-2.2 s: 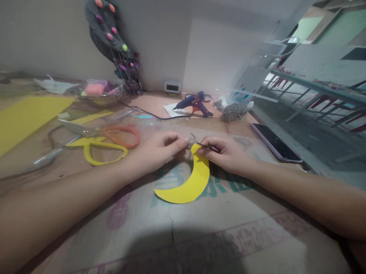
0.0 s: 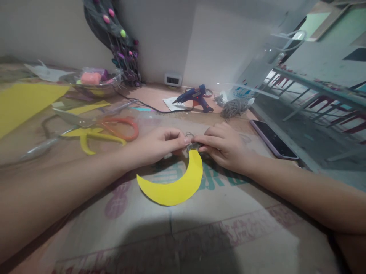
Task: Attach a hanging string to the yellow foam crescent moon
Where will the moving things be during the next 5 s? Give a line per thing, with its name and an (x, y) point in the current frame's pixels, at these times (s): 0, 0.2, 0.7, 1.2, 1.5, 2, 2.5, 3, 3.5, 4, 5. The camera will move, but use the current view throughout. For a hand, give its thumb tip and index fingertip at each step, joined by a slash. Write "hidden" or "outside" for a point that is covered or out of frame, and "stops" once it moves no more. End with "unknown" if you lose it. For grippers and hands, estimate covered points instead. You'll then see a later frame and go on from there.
yellow foam crescent moon: (183, 190) (180, 191) (178, 193) (176, 195) (181, 195) (178, 194) (175, 194) (179, 196) (179, 192) (179, 188) (180, 189)

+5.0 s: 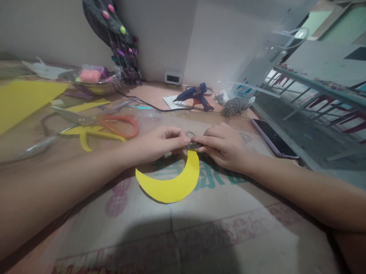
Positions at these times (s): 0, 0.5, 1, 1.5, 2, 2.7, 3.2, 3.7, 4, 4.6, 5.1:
yellow foam crescent moon: (181, 188) (183, 187) (185, 189) (193, 176) (187, 175) (187, 193) (188, 193) (197, 191) (196, 181) (206, 173) (207, 168)
short grey yarn piece: (189, 146) (187, 146) (189, 145) (190, 135) (187, 137) (188, 151) (189, 155) (192, 154) (190, 143) (191, 137) (189, 135)
small thread snips: (194, 145) (195, 145) (196, 144) (206, 145) (202, 138) (192, 139) (214, 109) (208, 119) (207, 122) (182, 116) (177, 123)
left hand: (192, 140)/(182, 151) (193, 140)/(182, 152) (193, 140)/(182, 152) (191, 131)/(181, 145) (188, 132)/(180, 145) (188, 131)/(180, 144) (183, 135)/(187, 133) (193, 154)/(191, 155) (190, 142)/(195, 142) (191, 135)/(188, 142) (190, 132)/(184, 140)
right hand: (198, 149)/(191, 141) (198, 147)/(191, 141) (199, 146)/(192, 141) (202, 149)/(202, 143) (200, 141)/(199, 136) (196, 142)/(190, 134) (220, 114)/(212, 101) (217, 121)/(208, 113) (218, 122)/(205, 115) (186, 115)/(178, 108) (200, 123)/(190, 112)

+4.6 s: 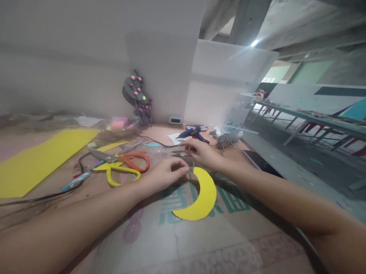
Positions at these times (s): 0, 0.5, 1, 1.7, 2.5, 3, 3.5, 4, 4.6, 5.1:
yellow foam crescent moon: (205, 202) (205, 196) (203, 190) (202, 157) (194, 140) (201, 153) (201, 155) (200, 159) (193, 144) (196, 151)
short grey yarn piece: (191, 170) (190, 168) (188, 164) (186, 160) (175, 155) (182, 164) (183, 166) (184, 167) (179, 159) (181, 162)
blue hot glue gun: (193, 133) (193, 133) (193, 133) (193, 133) (193, 133) (193, 133) (194, 132) (201, 139) (218, 156) (208, 165)
left hand: (190, 168)/(189, 174) (190, 166)/(185, 172) (187, 163)/(184, 167) (186, 157)/(183, 170) (176, 150)/(175, 161) (183, 157)/(179, 169) (184, 159)/(182, 172) (184, 159)/(181, 172) (179, 152)/(176, 163) (180, 154)/(178, 164)
right hand: (186, 151)/(180, 146) (197, 158)/(189, 150) (201, 169)/(203, 172) (206, 165)/(210, 170) (203, 174)/(203, 177) (213, 146)/(211, 143) (196, 143)/(196, 136) unknown

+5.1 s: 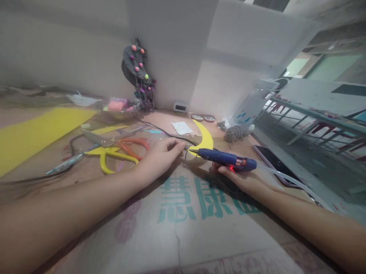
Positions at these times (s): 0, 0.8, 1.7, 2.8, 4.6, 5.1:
yellow foam crescent moon: (206, 141) hidden (206, 141) (205, 140) (209, 148) (211, 151)
blue hot glue gun: (224, 159) (223, 158) (223, 158) (224, 157) (246, 134) (216, 110)
right hand: (215, 167)/(216, 170) (215, 165)/(218, 168) (215, 164)/(216, 166) (216, 163)/(222, 171) (240, 141)/(231, 148) (212, 114)/(212, 117)

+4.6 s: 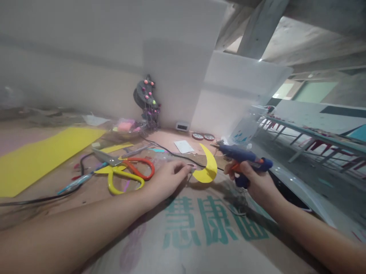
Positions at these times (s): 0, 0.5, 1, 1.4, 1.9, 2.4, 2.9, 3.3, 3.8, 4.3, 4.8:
yellow foam crescent moon: (210, 168) (213, 172) (211, 167) (206, 155) (207, 159) (216, 181) (225, 187) (235, 200) (228, 198) (230, 194) (228, 191)
short grey yarn piece: (190, 174) (192, 175) (191, 172) (186, 163) (188, 177) (199, 166) (196, 180) (199, 192) (195, 184) (197, 177) (195, 178)
blue hot glue gun: (242, 157) (215, 132) (199, 139) stops
left hand: (191, 166)/(187, 177) (194, 168)/(191, 179) (192, 165)/(189, 176) (187, 157)/(184, 168) (187, 160)/(186, 170) (196, 171)/(191, 182) (198, 173)/(191, 184) (202, 182)/(197, 191) (199, 176)/(192, 186) (197, 173)/(191, 183) (195, 171)/(189, 182)
right hand: (239, 162)/(231, 168) (212, 135)/(212, 137) (201, 144)/(201, 146) (215, 159)/(210, 158) (191, 197)/(191, 206) (204, 148)/(202, 156) (218, 150)/(218, 156) (220, 149)/(219, 153) (215, 160)/(206, 153) (204, 178)/(198, 179) (206, 182)/(207, 185)

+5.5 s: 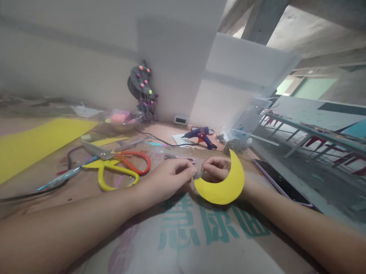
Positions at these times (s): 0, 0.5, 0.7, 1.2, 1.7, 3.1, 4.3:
yellow foam crescent moon: (230, 186) (229, 187) (225, 175) (221, 153) (219, 150) (212, 150) (216, 150)
short grey yarn piece: (196, 175) (198, 173) (194, 167) (190, 162) (192, 161) (189, 161) (193, 165)
left hand: (196, 169)/(190, 180) (198, 169)/(191, 181) (194, 162)/(188, 173) (188, 155)/(187, 166) (190, 161)/(193, 154) (189, 158)/(188, 161) (191, 163)/(192, 166)
right hand: (204, 167)/(204, 171) (202, 162)/(203, 167) (207, 159)/(205, 154) (205, 166)/(208, 178) (207, 163)/(209, 176) (203, 166)/(201, 176) (205, 163)/(206, 173)

